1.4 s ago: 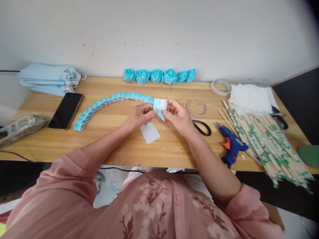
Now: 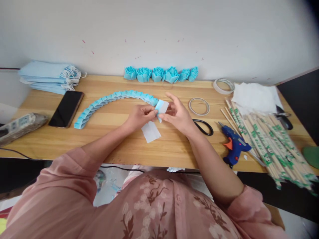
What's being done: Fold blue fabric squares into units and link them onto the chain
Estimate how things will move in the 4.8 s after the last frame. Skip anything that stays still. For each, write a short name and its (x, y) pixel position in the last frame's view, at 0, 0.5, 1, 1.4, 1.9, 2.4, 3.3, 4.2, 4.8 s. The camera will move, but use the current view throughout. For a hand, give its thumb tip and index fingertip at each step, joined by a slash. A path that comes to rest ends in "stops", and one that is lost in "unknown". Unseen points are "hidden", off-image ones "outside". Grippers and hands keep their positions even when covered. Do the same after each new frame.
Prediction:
blue and white fabric square: (161, 108) (163, 107) (161, 112) (158, 114) (158, 115) (154, 116) (157, 115) (163, 108) (160, 104)
right hand: (159, 115)/(165, 94) (158, 114)/(160, 100) (164, 109)/(165, 108) (164, 113)/(161, 112) (165, 113)/(160, 113) (163, 115)/(158, 115) (160, 114)/(163, 118) (163, 109)/(168, 114) (163, 110)/(164, 110)

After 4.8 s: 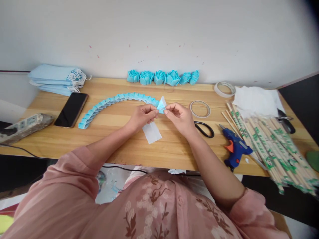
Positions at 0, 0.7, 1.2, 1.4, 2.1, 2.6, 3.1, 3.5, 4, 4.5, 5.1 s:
blue and white fabric square: (161, 106) (162, 107) (161, 108) (162, 108) (162, 110) (163, 109) (163, 109) (163, 109) (165, 109) (166, 114) (161, 106)
left hand: (160, 111)/(156, 116) (160, 113)/(156, 119) (159, 113)/(156, 119) (162, 115)/(156, 121) (163, 117)/(157, 119) (165, 118)/(159, 118) (160, 110)/(157, 119) (161, 114)/(157, 120) (160, 114)/(157, 121) (161, 116)/(156, 122) (157, 110)/(153, 116)
right hand: (165, 112)/(165, 111) (165, 111)/(168, 111) (165, 111)/(164, 111) (164, 111)/(165, 113) (164, 112)/(167, 114) (165, 112)/(169, 115) (166, 111)/(170, 114) (164, 112)/(168, 115) (163, 110)/(162, 108) (172, 102)/(171, 106) (167, 110)/(166, 102)

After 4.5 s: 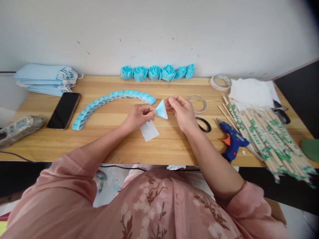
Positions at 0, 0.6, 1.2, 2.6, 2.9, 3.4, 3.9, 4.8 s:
blue and white fabric square: (161, 110) (156, 102) (159, 107) (162, 115) (161, 111) (156, 103) (156, 102) (157, 106)
left hand: (156, 112)/(152, 119) (153, 106)/(149, 113) (156, 110)/(152, 117) (159, 116)/(152, 121) (158, 113)/(151, 119) (154, 107)/(149, 114) (155, 108)/(151, 116) (156, 110)/(150, 117)
right hand: (168, 97)/(167, 102) (162, 106)/(162, 97) (161, 106)/(163, 110) (157, 108)/(160, 111) (167, 98)/(163, 109) (160, 105)/(162, 100) (159, 108)/(162, 110) (159, 104)/(161, 112)

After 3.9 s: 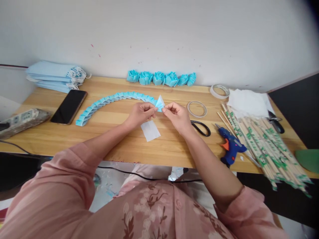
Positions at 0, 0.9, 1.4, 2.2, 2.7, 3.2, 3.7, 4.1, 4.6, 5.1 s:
blue and white fabric square: (159, 104) (160, 107) (163, 106) (163, 114) (158, 105) stops
left hand: (159, 109)/(154, 116) (159, 111)/(153, 117) (157, 104)/(155, 111) (164, 116)/(154, 121) (160, 108)/(150, 114) (158, 109)/(151, 114) (160, 109)/(152, 115) stops
right hand: (162, 109)/(164, 112) (163, 105)/(164, 113) (163, 106)/(167, 111) (170, 100)/(171, 105) (164, 111)/(159, 110) (161, 110)/(162, 111) (162, 110)/(165, 111) (162, 110)/(165, 108) (162, 110)/(161, 99) (161, 112)/(160, 100)

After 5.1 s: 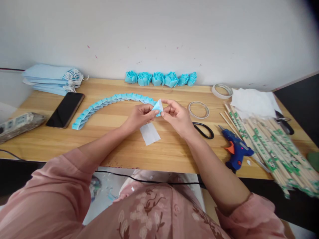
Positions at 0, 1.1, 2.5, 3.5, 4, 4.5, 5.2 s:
blue and white fabric square: (158, 108) (157, 109) (159, 117) (160, 119) (160, 118) (158, 115) (158, 113)
left hand: (161, 112)/(152, 118) (159, 112)/(152, 117) (165, 120)/(155, 122) (161, 122)/(154, 124) (166, 121)/(155, 122) (165, 117)/(155, 120) (164, 115)/(155, 117)
right hand: (160, 113)/(160, 101) (163, 110)/(161, 101) (161, 114)/(160, 112) (161, 114)/(163, 116) (162, 113)/(161, 113) (166, 112)/(157, 113) (164, 112)/(156, 112)

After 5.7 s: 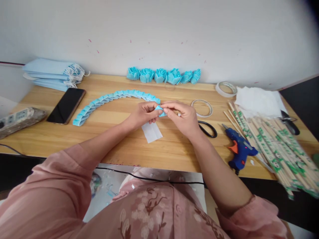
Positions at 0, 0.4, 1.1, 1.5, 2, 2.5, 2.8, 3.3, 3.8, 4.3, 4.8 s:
left hand: (167, 112)/(157, 116) (166, 111)/(156, 116) (166, 112)/(156, 117) (167, 110)/(157, 116) (166, 114)/(156, 119) (165, 106)/(155, 112) (164, 107)/(155, 114) (164, 109)/(156, 116) (166, 110)/(156, 117) stops
right hand: (164, 110)/(159, 109) (164, 108)/(160, 109) (164, 110)/(164, 99) (163, 109)/(162, 99) (165, 108)/(162, 100) (165, 109)/(165, 110) (164, 110)/(164, 110) (164, 110)/(167, 113) (165, 111)/(169, 113) (165, 112)/(169, 115) (167, 105)/(165, 110)

